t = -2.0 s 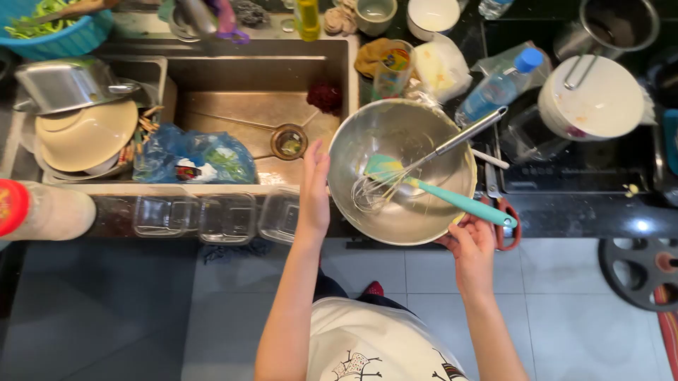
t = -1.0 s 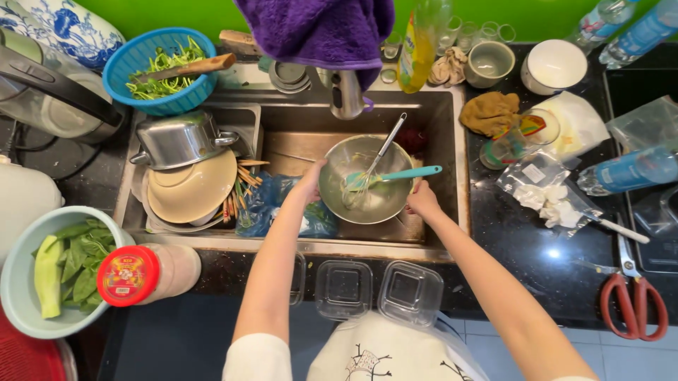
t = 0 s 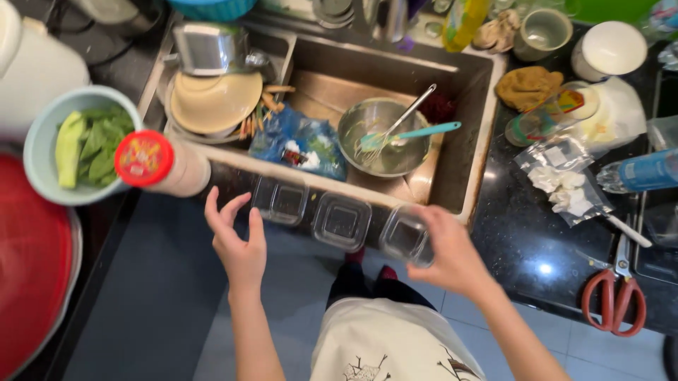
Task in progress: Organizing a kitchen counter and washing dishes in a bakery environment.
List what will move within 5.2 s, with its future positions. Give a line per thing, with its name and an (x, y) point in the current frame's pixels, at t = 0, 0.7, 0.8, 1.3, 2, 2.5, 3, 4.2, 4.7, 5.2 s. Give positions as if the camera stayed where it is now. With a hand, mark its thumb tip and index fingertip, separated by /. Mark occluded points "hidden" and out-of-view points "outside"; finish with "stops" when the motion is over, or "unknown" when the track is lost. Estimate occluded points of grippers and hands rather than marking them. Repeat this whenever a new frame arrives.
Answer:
clear plastic container: (409, 234) (349, 232) (351, 226) (220, 257) outside outside outside outside outside hidden
clear plastic container: (341, 221) (354, 233) (356, 227) (236, 252) outside outside outside outside outside hidden
clear plastic container: (280, 199) (295, 209) (291, 212) (199, 270) outside outside outside outside outside hidden
small white bowl: hidden hidden hidden outside outside outside outside outside outside (297, 295)
left hand: (257, 209)/(219, 187) (316, 222)/(270, 212) (308, 229)/(263, 216) (247, 274)/(187, 278) outside outside outside outside outside (251, 353)/(253, 285)
right hand: (411, 272)/(412, 209) (355, 267)/(340, 202) (358, 265)/(350, 195) (230, 302)/(189, 236) outside outside outside outside outside (346, 310)/(348, 268)

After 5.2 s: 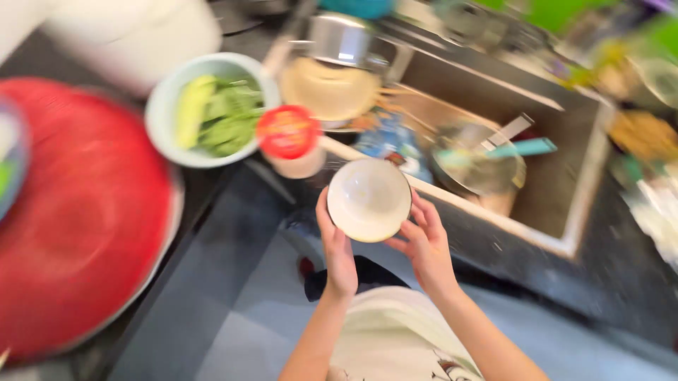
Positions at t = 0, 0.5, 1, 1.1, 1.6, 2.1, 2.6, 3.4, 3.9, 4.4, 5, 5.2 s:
small white bowl: (369, 200) (532, 180) (505, 181) (505, 182) (526, 187) (526, 187) (526, 187) (526, 187) (526, 187) (526, 187) hidden hidden
left hand: (338, 223)/(330, 185) (501, 178)/(501, 165) (509, 177)/(504, 162) (519, 184)/(513, 169) (614, 267)/(610, 265) outside outside outside outside outside outside outside
right hand: (406, 223)/(409, 193) (560, 203)/(562, 184) (517, 184)/(527, 179) (521, 187)/(522, 177) outside outside outside outside outside outside outside outside

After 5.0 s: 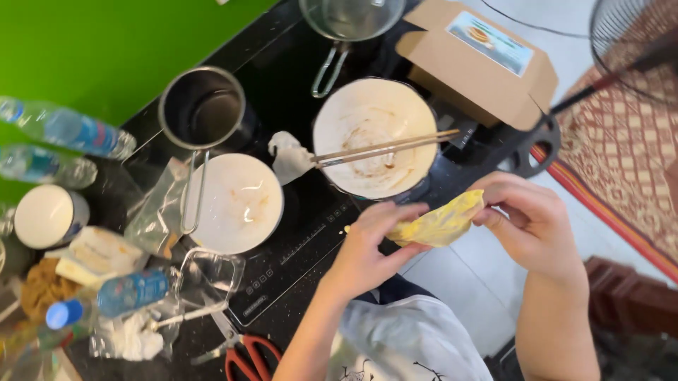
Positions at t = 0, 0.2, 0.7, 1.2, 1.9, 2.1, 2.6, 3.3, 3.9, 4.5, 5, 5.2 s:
yellow-smeared plastic bag: (440, 222) (456, 202) (526, 175) (483, 96) (436, 92) (423, 103) (416, 99) (419, 104) (445, 67) (441, 85) (467, 71) hidden
cardboard box with label: (479, 61) (479, 61) (484, 58) (497, 58) (492, 52) (488, 56) (483, 63) (487, 61) (481, 63) (477, 68) (478, 61) (476, 67)
small brown powder sachet: hidden hidden hidden hidden hidden hidden hidden hidden (500, 73) (473, 125) (513, 135) (529, 139)
left hand: (424, 247)/(417, 208) (443, 236)/(439, 225) (510, 212)/(509, 200) (496, 122)/(488, 120) (494, 99)/(496, 66) (499, 104)/(500, 94) (476, 112)/(481, 99) (468, 115)/(468, 105) (481, 79)/(486, 56) (459, 114)/(421, 105) (497, 104)/(461, 91) (518, 132)/(473, 105)
right hand: (473, 218)/(479, 209) (508, 185)/(505, 166) (556, 88)/(558, 64) (587, 56)/(589, 41) (593, 49)/(594, 33) (589, 50)/(590, 34) (600, 34)/(596, 23) (602, 32)/(599, 21) (595, 33)/(595, 22) (596, 33)/(592, 23) (588, 41)/(591, 32) (566, 90)/(573, 53)

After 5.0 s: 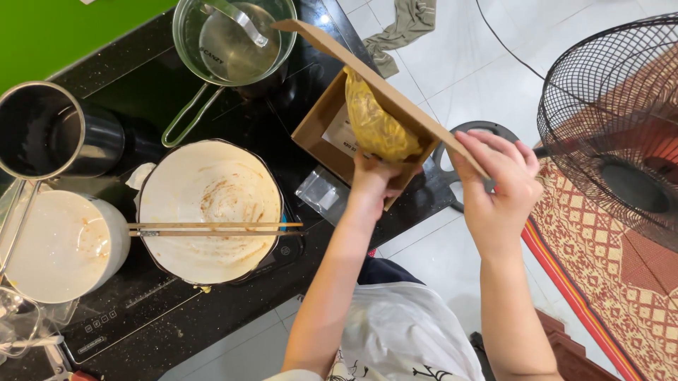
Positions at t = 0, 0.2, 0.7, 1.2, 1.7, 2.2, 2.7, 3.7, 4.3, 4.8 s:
cardboard box with label: (368, 127) (368, 131) (379, 125) (383, 77) stops
small brown powder sachet: (391, 212) (406, 221) (357, 273) (193, 317) (124, 270) (97, 240) stops
large dark-rimmed white bowl: (210, 213) (210, 213) (210, 213) (210, 213) (210, 213) (177, 189) (156, 216) outside outside outside
pair of wooden chopsticks: (215, 229) (215, 229) (215, 229) (215, 229) (215, 229) (187, 204) (171, 229) outside outside outside
left hand: (397, 168)/(373, 141) (404, 207)/(373, 162) (366, 267)/(362, 253) (188, 307)/(202, 300) (119, 265)/(113, 253) (110, 212)/(142, 182) (70, 255)/(114, 206) outside outside outside
right hand: (456, 151)/(462, 141) (433, 191)/(443, 157) (408, 246)/(428, 194) (230, 318)/(224, 299) (242, 275)/(242, 268) (250, 234)/(262, 198) (261, 231)/(254, 211) outside outside outside

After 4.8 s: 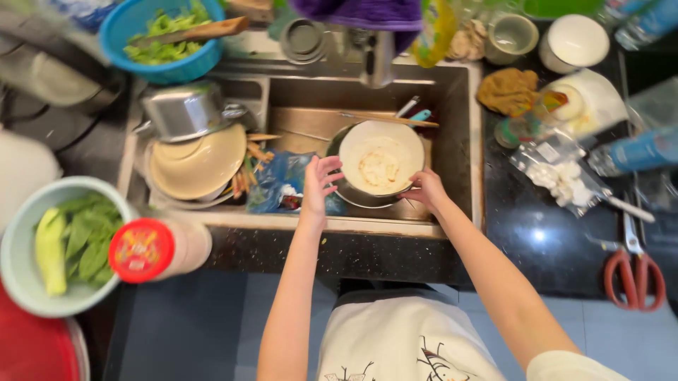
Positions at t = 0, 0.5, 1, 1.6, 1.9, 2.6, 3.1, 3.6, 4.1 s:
large dark-rimmed white bowl: (381, 157) (402, 166) stops
stained white bowl: outside outside outside outside outside outside outside outside (417, 199)
left hand: (314, 158)/(338, 158) (477, 192)/(481, 196) outside outside outside outside outside outside (393, 210)/(385, 182)
right hand: (414, 176)/(412, 166) (477, 205)/(481, 194) outside outside outside outside outside outside (524, 261)/(529, 222)

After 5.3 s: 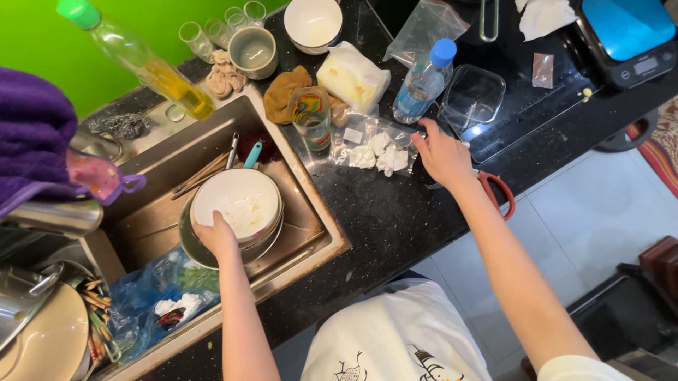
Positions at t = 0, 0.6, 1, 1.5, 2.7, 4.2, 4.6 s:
white-handled spoon: (424, 143) (453, 159) (478, 155) (451, 178) (259, 203) (256, 182) (256, 182)
crumpled white tissue: (366, 155) (410, 201) (411, 166) (376, 194) (397, 132) stops
crumpled white tissue: (392, 160) (437, 199) (431, 179) (421, 179) (421, 179) (418, 176) (392, 142)
left hand: (214, 213)/(198, 215) (220, 212)/(193, 205) (278, 207)/(256, 192) (377, 202)/(375, 186) (220, 284)/(196, 272) (368, 169)/(356, 148) (371, 171)/(366, 152)
right hand: (415, 136)/(424, 121) (434, 132)/(454, 121) (465, 165)/(487, 141) (449, 198)/(472, 167) (245, 235)/(252, 196) (423, 187)/(429, 182) (401, 149)/(411, 142)

